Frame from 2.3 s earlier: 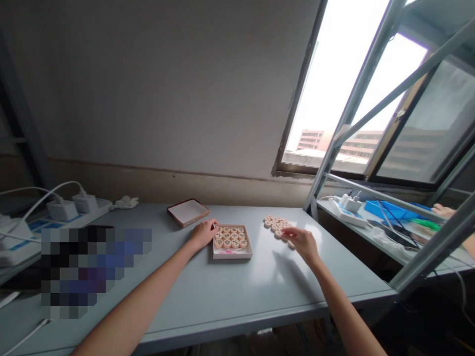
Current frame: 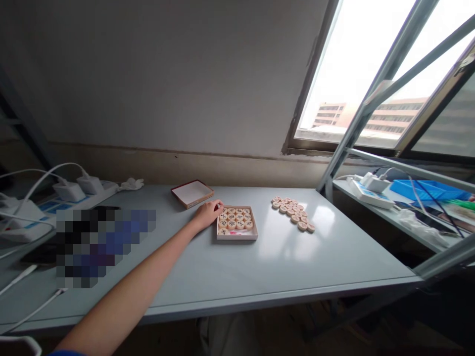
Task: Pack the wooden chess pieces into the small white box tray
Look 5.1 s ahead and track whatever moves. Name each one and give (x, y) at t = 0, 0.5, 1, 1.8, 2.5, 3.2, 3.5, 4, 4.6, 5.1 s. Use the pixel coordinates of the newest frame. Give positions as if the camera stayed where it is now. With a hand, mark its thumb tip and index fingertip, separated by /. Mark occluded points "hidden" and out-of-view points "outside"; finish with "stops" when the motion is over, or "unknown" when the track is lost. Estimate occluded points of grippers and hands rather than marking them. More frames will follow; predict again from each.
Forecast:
round wooden chess piece: hidden hidden hidden (252, 221) (231, 232) stops
round wooden chess piece: hidden hidden hidden hidden hidden (269, 213) (247, 225) (241, 233) stops
round wooden chess piece: hidden hidden hidden hidden hidden hidden hidden hidden (270, 208) (252, 231)

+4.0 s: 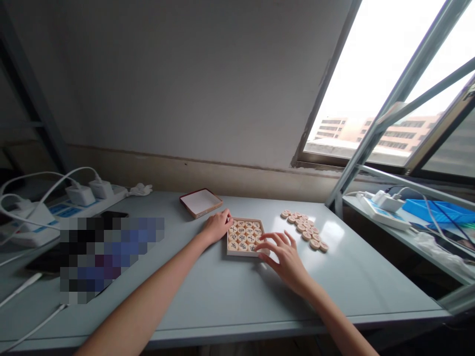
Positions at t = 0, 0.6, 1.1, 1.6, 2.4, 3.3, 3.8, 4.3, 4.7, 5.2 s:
round wooden chess piece: hidden (281, 222) (264, 246) stops
round wooden chess piece: hidden hidden hidden hidden (293, 242) (241, 221) (234, 221) stops
round wooden chess piece: hidden hidden hidden hidden hidden (291, 239) (291, 239) (252, 220) (242, 221) (242, 221)
right hand: (261, 251)/(257, 250) (287, 225)/(279, 224) (262, 248)/(263, 243) (267, 248)/(265, 251) (295, 247)/(290, 245) (240, 224)/(239, 219) (292, 243)/(290, 237) (250, 222)/(251, 219) (246, 222)/(244, 218) (280, 215)/(276, 211)

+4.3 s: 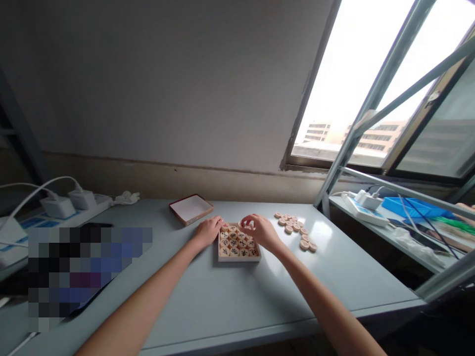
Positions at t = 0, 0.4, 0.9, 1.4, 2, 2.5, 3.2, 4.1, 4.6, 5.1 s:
round wooden chess piece: (243, 225) (233, 227) stops
round wooden chess piece: hidden hidden hidden (288, 229) (271, 226) (243, 226) stops
round wooden chess piece: hidden hidden hidden hidden hidden (275, 218) (269, 222) (250, 228) stops
right hand: (241, 228)/(243, 225) (237, 228)/(235, 224) (270, 219)/(267, 215) (289, 230)/(289, 228) (272, 229)/(271, 226) (244, 227)/(245, 223) (270, 222)/(268, 218) (250, 227)/(250, 223) (251, 228)/(253, 227) (274, 220)/(273, 222)

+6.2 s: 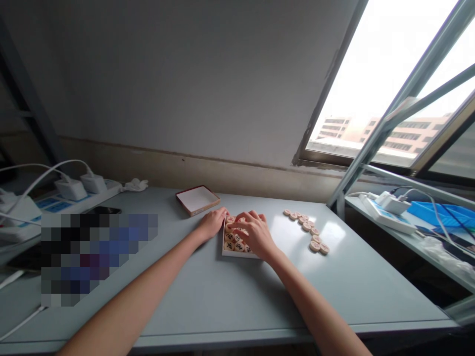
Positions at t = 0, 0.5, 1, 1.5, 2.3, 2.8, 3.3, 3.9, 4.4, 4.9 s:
round wooden chess piece: hidden hidden hidden (291, 223) (240, 226) stops
round wooden chess piece: (287, 212) (287, 212) (287, 212) (287, 212) (287, 212) (279, 215) (271, 217) (251, 229) stops
round wooden chess piece: hidden hidden hidden hidden hidden hidden hidden (296, 218) (296, 218) (282, 218)
left hand: (226, 211)/(229, 219) (232, 214)/(218, 221) (233, 231)/(219, 232) (231, 230)/(213, 235) (227, 229)/(216, 238) stops
right hand: (235, 230)/(228, 228) (235, 230)/(230, 226) (281, 206)/(282, 212) (292, 222)/(289, 222) (241, 231)/(239, 224) (279, 213)/(278, 202) (270, 217)/(273, 218) (252, 232)/(252, 224) (251, 232)/(251, 227) (279, 212)/(275, 208)

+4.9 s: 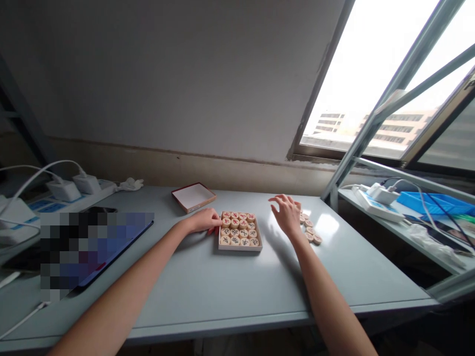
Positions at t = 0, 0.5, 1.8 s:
round wooden chess piece: (276, 211) (262, 211) (253, 225)
right hand: (273, 206)/(270, 202) (261, 213)/(262, 211) (277, 216)/(275, 214)

